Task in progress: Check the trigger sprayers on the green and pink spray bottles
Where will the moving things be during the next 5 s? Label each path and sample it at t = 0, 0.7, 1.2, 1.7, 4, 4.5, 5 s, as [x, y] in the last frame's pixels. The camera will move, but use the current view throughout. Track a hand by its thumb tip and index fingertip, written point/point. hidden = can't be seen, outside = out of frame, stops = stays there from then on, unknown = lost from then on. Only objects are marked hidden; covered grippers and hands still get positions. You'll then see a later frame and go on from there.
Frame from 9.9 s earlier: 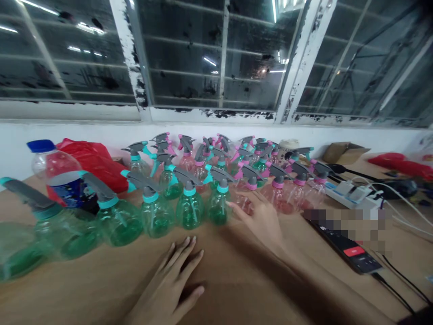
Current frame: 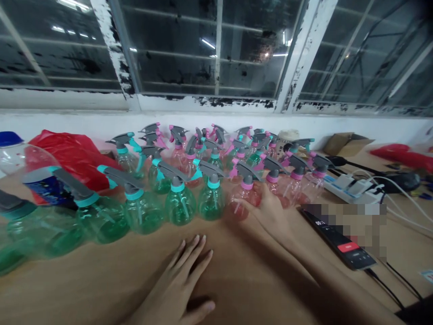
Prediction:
pink spray bottle with grey trigger head: [272, 185] [272, 185] [268, 187] [276, 238] [218, 246] stops
left hand: [209, 300]/[214, 253] [211, 292]/[215, 251] [218, 283]/[226, 254] [235, 287]/[238, 242] [187, 292]/[193, 250] [187, 287]/[192, 248] unknown
right hand: [239, 200]/[251, 185] [281, 193]/[281, 191] [264, 192]/[275, 180] [265, 257]/[284, 235] [208, 236]/[205, 238] [208, 237]/[207, 239] [205, 238]/[199, 236]

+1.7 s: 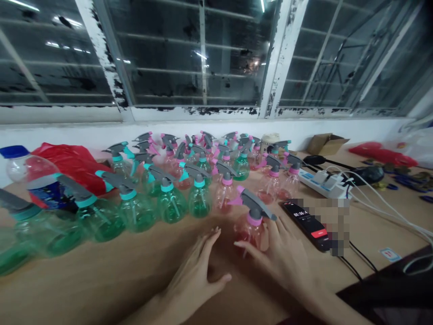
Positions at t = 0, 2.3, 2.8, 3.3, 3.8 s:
pink spray bottle with grey trigger head: [252, 227] [201, 235] stops
left hand: [217, 272]/[219, 233] [177, 281]/[182, 244] [177, 277]/[182, 242] unknown
right hand: [240, 243]/[259, 224] [192, 228]/[190, 230] [191, 228]/[190, 229] [188, 229]/[184, 228] [190, 228]/[189, 235]

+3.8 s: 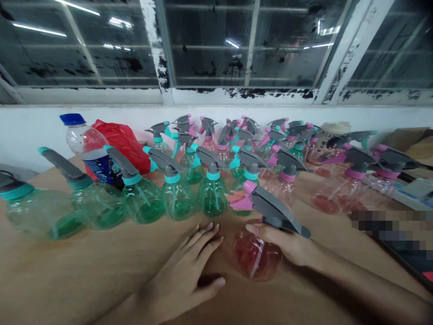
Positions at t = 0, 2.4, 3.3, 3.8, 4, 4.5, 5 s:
pink spray bottle with grey trigger head: [262, 239] [262, 240] [263, 240] [263, 239] [263, 239] [263, 241] [278, 247]
right hand: [248, 226]/[247, 235] [248, 226]/[239, 214] unknown

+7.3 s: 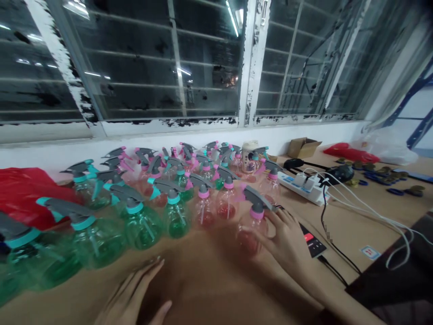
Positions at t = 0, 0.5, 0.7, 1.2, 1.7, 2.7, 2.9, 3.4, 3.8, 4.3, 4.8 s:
pink spray bottle with grey trigger head: [253, 226] [159, 302] [132, 320] [121, 321] [125, 309] [124, 298] [122, 297] [121, 294] [130, 292] stops
left hand: [165, 303]/[163, 265] outside/[148, 277] outside/[135, 290] outside/[148, 278] outside/[149, 284] outside/[147, 282] outside/[149, 285] outside/[147, 287] outside/[148, 285] outside/[148, 281] outside/[148, 285]
right hand: [248, 228]/[258, 215] outside/[163, 285] outside/[126, 274] [116, 291]/[113, 282] [117, 284]/[120, 284] [113, 276]/[124, 283] [112, 281]/[115, 274] [118, 277]/[107, 269] [131, 276]/[120, 259] [140, 269]/[129, 272] [130, 271]/[117, 257]

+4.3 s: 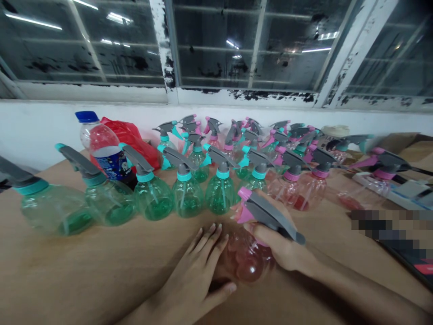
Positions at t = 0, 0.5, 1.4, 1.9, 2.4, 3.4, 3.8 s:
right hand: [251, 224]/[245, 223] [242, 222]/[230, 205] [248, 225]/[242, 222] [247, 224]/[239, 221] unknown

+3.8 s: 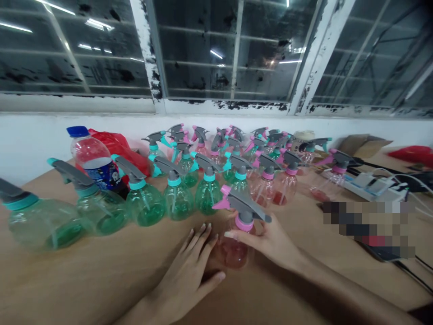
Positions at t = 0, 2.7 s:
pink spray bottle with grey trigger head: [239, 235] [329, 167]
pink spray bottle with grey trigger head: [334, 178] [353, 201]
left hand: [223, 273]/[219, 238] [284, 263]/[298, 225]
right hand: [231, 235]/[232, 220] [353, 186]/[348, 185]

